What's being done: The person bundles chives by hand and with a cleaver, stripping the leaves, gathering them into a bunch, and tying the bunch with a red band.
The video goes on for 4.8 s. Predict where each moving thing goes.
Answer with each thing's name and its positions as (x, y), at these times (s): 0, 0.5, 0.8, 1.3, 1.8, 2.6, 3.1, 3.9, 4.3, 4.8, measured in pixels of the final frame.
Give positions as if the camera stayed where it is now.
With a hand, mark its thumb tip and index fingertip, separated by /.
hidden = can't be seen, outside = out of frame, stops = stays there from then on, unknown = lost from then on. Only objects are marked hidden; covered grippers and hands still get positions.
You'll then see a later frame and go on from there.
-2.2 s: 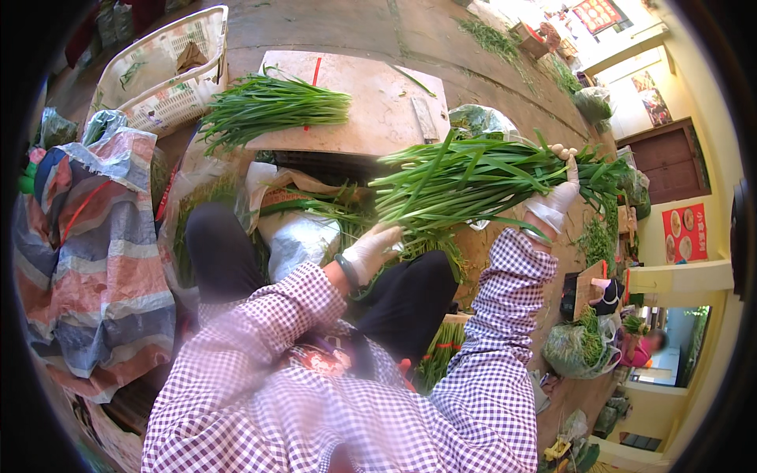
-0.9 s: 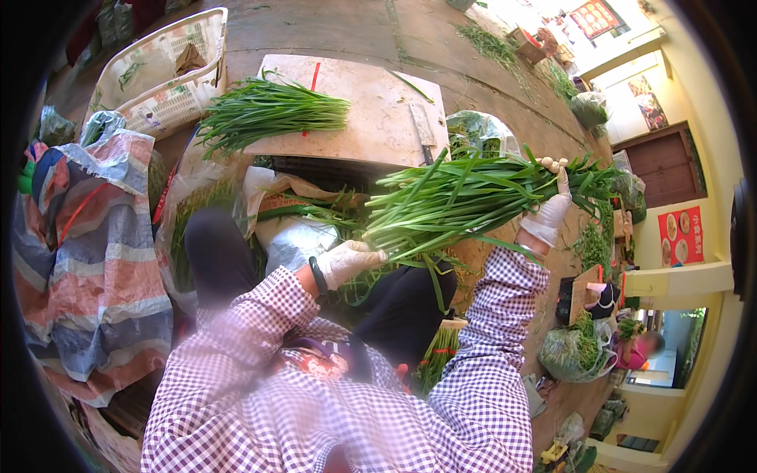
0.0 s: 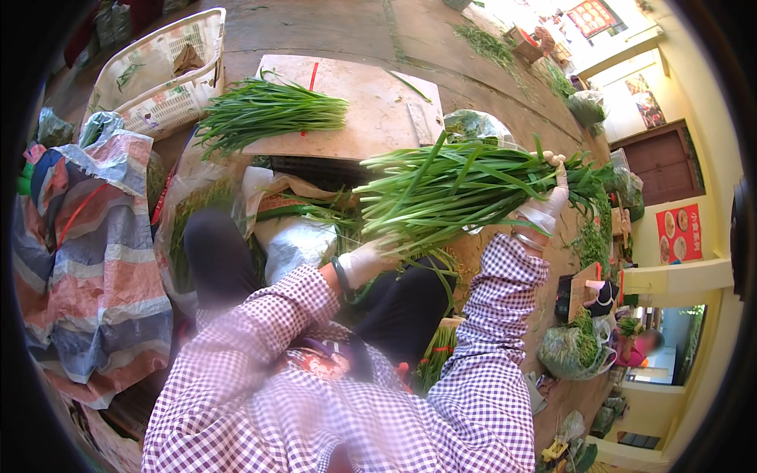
bunch of green chives: (473, 189) (491, 188) (477, 184) (479, 189) (473, 217) (456, 225) (498, 213) (456, 219) (452, 217) (424, 213)
left hand: (395, 266)/(408, 247) (366, 257)/(370, 255) (409, 252)/(404, 234) (358, 241)/(364, 245) (367, 209)/(393, 222) (331, 220)/(331, 242) (310, 267)/(309, 256) (362, 214)/(358, 212) (356, 212)/(354, 210) (340, 261)/(342, 250)
right hand: (561, 161)/(559, 160) (577, 167)/(574, 165) (562, 160)/(560, 157) (577, 161)/(577, 156) (577, 195)/(579, 188) (567, 195)/(568, 190) (596, 199)/(600, 195) (564, 182)/(565, 178) (560, 182)/(565, 175) (476, 170)/(481, 164)

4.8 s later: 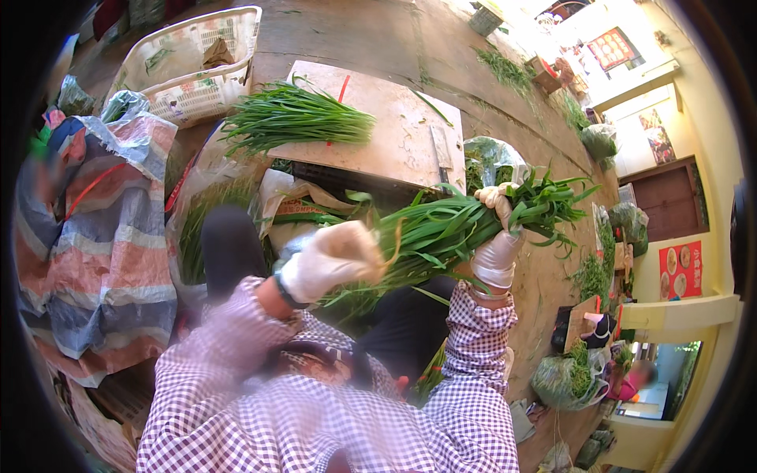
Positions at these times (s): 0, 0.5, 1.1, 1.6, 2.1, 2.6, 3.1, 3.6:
bunch of green chives: (447, 232) (461, 215) (260, 214) (223, 223) (222, 224) (223, 223) (221, 227) (223, 229)
left hand: (369, 270)/(369, 259) (335, 282)/(343, 225) (238, 186)/(236, 173) (156, 194)/(167, 193) (156, 196)/(163, 194) (157, 200)/(165, 197) (155, 204)/(166, 199) (156, 209)/(169, 199)
right hand: (500, 195)/(504, 190) (499, 182)/(500, 174) (365, 220)/(365, 209) (287, 274)/(283, 258) (351, 277)/(349, 269) (291, 292)/(283, 287) (343, 230)/(349, 198) (379, 247)/(380, 235)

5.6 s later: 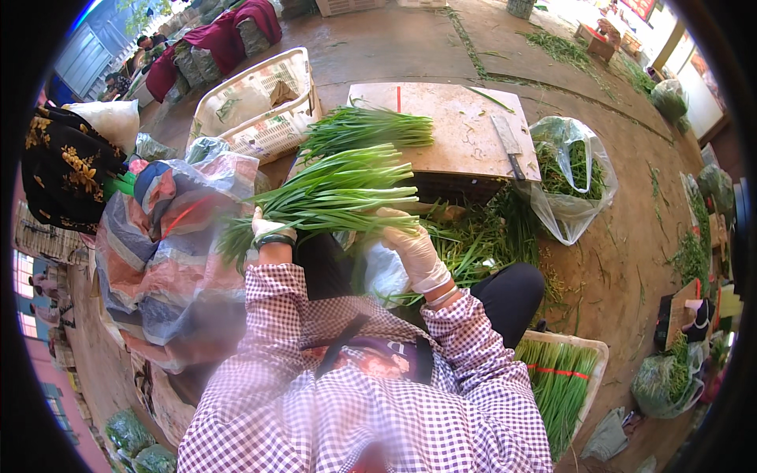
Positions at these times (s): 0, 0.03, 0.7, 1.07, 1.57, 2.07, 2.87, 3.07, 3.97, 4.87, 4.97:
bunch of green chives: (322, 197) (322, 198) (326, 194) (341, 184) (330, 229) (301, 258) (350, 223) (370, 212) (435, 182) (453, 193) (457, 188)
left hand: (255, 205)/(268, 193) (254, 205)/(267, 193) (254, 204)/(267, 192) (263, 187)/(277, 172) (268, 173)/(276, 172) (259, 174)/(258, 180) (342, 142)/(357, 146) (390, 137)/(392, 143) (434, 260)/(431, 234) (461, 271)/(469, 258) (462, 280)/(471, 266)
right hand: (387, 228)/(382, 216) (386, 228)/(381, 216) (400, 230)/(398, 210) (405, 236)/(399, 222) (403, 236)/(384, 244) (374, 272)/(366, 261) (379, 221)/(352, 226) (379, 217)/(358, 218) (436, 188)/(422, 190) (435, 283)/(461, 255) (440, 284)/(459, 263)

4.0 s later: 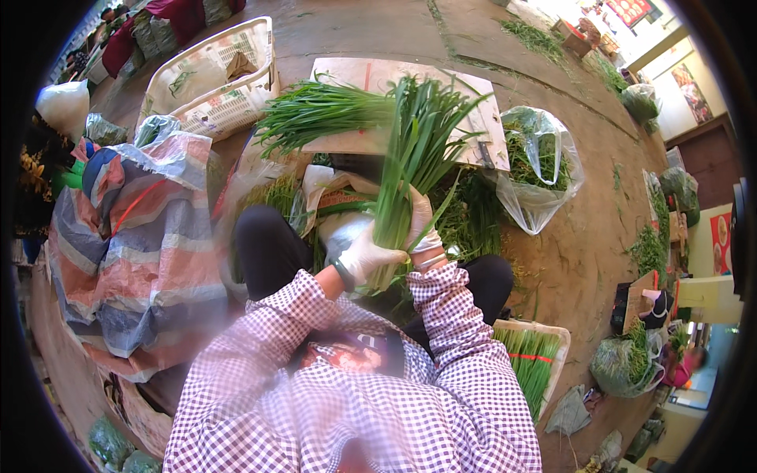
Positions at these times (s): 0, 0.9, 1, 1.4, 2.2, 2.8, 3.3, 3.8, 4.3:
bunch of green chives: (408, 171) (423, 182) (427, 176) (386, 191) (397, 181) (334, 186) (334, 186) (301, 110) (333, 106)
left hand: (405, 254)/(400, 225) (431, 264)/(438, 250) (432, 273)/(440, 257) (389, 220)/(414, 215) (381, 217)/(343, 149) (395, 201)/(396, 158) (389, 188)/(387, 166) (311, 116)/(310, 97) (349, 118)/(356, 96)
right hand: (409, 179)/(394, 180) (403, 275)/(428, 245) (408, 276)/(427, 253) (429, 285)/(439, 266) (476, 193)/(476, 193) (400, 173)/(400, 169) (405, 164)/(404, 158) (449, 160)/(455, 159) (434, 152)/(439, 151)

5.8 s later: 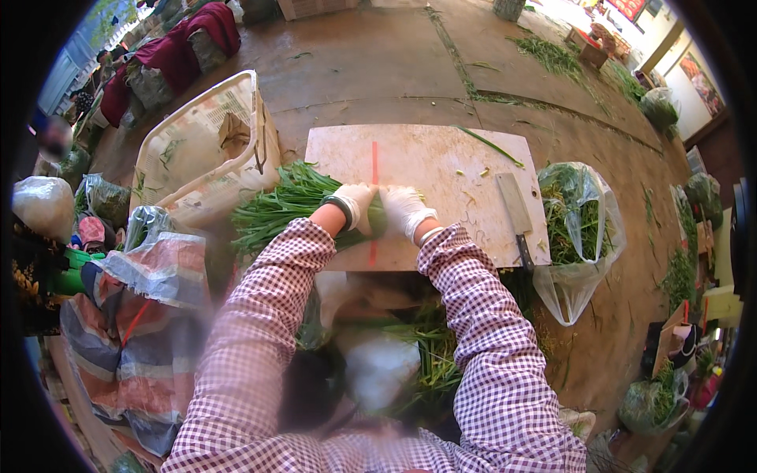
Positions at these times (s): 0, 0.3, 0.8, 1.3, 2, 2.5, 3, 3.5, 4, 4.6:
red band: (375, 166) (375, 166) (375, 166) (375, 166) (375, 166) (375, 166) (380, 162) (370, 247) (371, 220) (371, 210)
right hand: (386, 203)/(384, 195) (387, 204)/(386, 197) (404, 208)/(400, 184) (421, 176)/(413, 169) (419, 192)/(407, 178) (373, 220)/(368, 187) (368, 199)/(371, 188) (369, 192)/(373, 189) (378, 257)/(373, 251) (368, 228)/(369, 228)

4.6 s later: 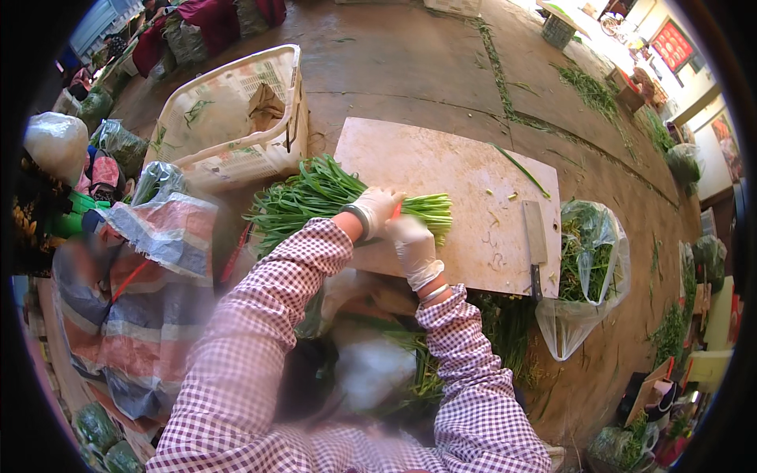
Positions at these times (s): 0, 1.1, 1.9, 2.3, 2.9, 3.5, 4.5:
bunch of green chives: (343, 207) (343, 208) (335, 185) (335, 185) (334, 187) (329, 203) (330, 196)
pile of green chives: (343, 207) (343, 208) (335, 185) (335, 185) (334, 187) (329, 203) (330, 196)
red band: (396, 212) (400, 208) (402, 192) (403, 200) (400, 209) (398, 219) (399, 210)
left hand: (386, 230)/(403, 194) (393, 226)/(394, 219) (408, 174)/(408, 169) (408, 185)/(411, 174) (417, 197)/(424, 192) (390, 201)/(385, 200) (397, 210)/(384, 214)
right hand: (389, 229)/(391, 229) (399, 226)/(397, 214) (408, 184)/(407, 181) (410, 190)/(410, 189) (399, 213)/(394, 199) (399, 202)/(405, 202) (407, 208)/(410, 208)

